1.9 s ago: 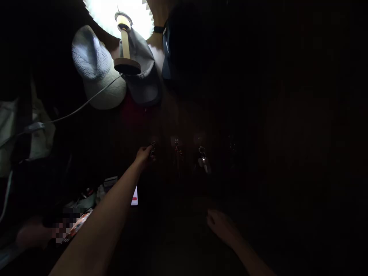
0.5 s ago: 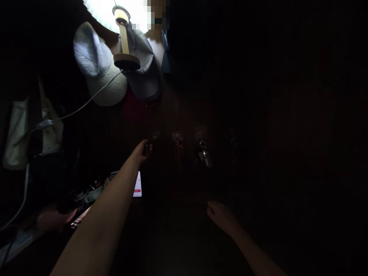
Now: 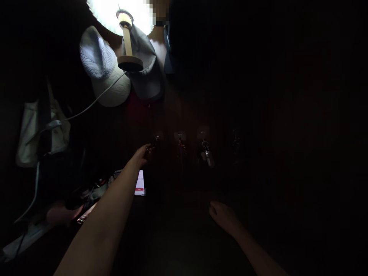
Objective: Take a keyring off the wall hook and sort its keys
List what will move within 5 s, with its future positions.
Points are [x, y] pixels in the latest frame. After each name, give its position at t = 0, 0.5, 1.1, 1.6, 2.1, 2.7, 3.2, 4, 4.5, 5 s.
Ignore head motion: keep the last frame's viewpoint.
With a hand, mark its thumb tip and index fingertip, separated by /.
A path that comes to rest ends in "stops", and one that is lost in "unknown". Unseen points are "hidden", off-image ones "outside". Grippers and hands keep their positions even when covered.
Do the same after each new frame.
small key with yellow-green tag: [151, 149] [158, 185] [159, 193] [159, 200] [159, 200] [159, 200] [166, 204] [185, 196] [192, 198] [191, 199]
dark bunch of metal keys: hidden [157, 149] [158, 150] [155, 148] [151, 145] [152, 198] [148, 213] [153, 215] stops
left hand: [151, 145]/[151, 145] [161, 184]/[162, 183] [165, 150]/[156, 148] [161, 152]/[157, 149] [159, 145]/[155, 143] [156, 202]/[156, 195] [143, 205]/[145, 200] [174, 197]/[176, 194] [191, 205]/[193, 200] [191, 205]/[193, 202]
right hand: [212, 208]/[212, 215] [212, 208]/[210, 213] [183, 175]/[180, 173] [164, 145]/[155, 140] [164, 144]/[156, 141] [177, 182]/[169, 178] [172, 205]/[169, 203] [195, 201]/[192, 200] stops

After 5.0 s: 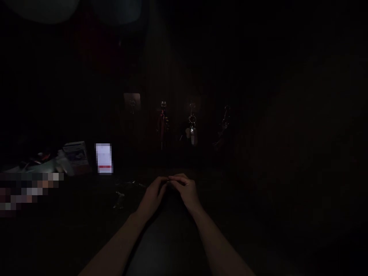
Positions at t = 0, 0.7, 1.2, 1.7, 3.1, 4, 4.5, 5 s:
small key with yellow-green tag: [168, 179] [168, 181] [169, 181] [169, 181] [166, 182] [165, 184] [168, 185] [159, 180]
left hand: [167, 185]/[170, 181] [165, 185]/[168, 181] [165, 186]/[170, 180] [166, 187]/[169, 181] [163, 186]/[164, 182] [163, 186]/[165, 182] [164, 189]/[169, 186] [161, 183]/[158, 178]
right hand: [172, 180]/[169, 178] [170, 182]/[169, 181] [171, 183]/[169, 183] [171, 182]/[170, 180] [167, 183]/[168, 184] [166, 184]/[166, 187] [167, 186]/[170, 185] [185, 173]/[184, 178]

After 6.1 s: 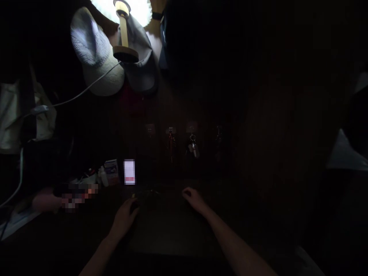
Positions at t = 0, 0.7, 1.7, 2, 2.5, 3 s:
keyring with red-orange strap: [171, 143] [172, 139] [163, 143] [147, 195] stops
left hand: [137, 207]/[138, 199] [174, 143]/[171, 142] [167, 145]/[168, 144] [145, 187]/[142, 180] [135, 212]/[135, 209] [135, 212]/[134, 211]
right hand: [183, 194]/[184, 193] [184, 167]/[180, 163] [179, 139]/[173, 131] [194, 190]/[184, 179] [209, 216]/[200, 208] [209, 216]/[200, 209]

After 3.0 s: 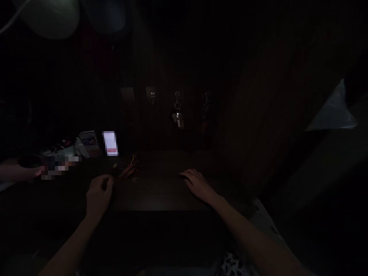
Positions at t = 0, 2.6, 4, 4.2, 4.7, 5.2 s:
silver keyring with pale fobs: [178, 116] [177, 109] [165, 141] [158, 152] [145, 163] [145, 163]
left hand: [110, 179]/[111, 179] [129, 160]/[133, 164] [159, 149]/[160, 147] [149, 159]/[148, 152] [152, 173]/[154, 170] [147, 171]/[148, 168]
right hand: [186, 180]/[179, 175] [168, 113]/[175, 110] [162, 148]/[166, 142] [155, 155]/[158, 149] [174, 112]/[178, 110] [179, 103]/[182, 104]

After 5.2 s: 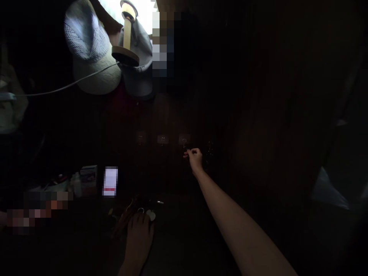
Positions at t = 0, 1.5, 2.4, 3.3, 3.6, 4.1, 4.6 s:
small single key with pale tag: [186, 153] [162, 220] [162, 220] [162, 220] hidden hidden hidden
dark keyring with blue fob: [210, 153] [211, 154] [216, 160] [208, 155] [170, 200] [167, 219] [167, 219]
right hand: [188, 150]/[190, 151] [205, 158]/[212, 157] [215, 154]/[217, 153] [208, 151]/[208, 149] [171, 198]/[169, 193] [196, 240]/[191, 230] [196, 243]/[193, 232]

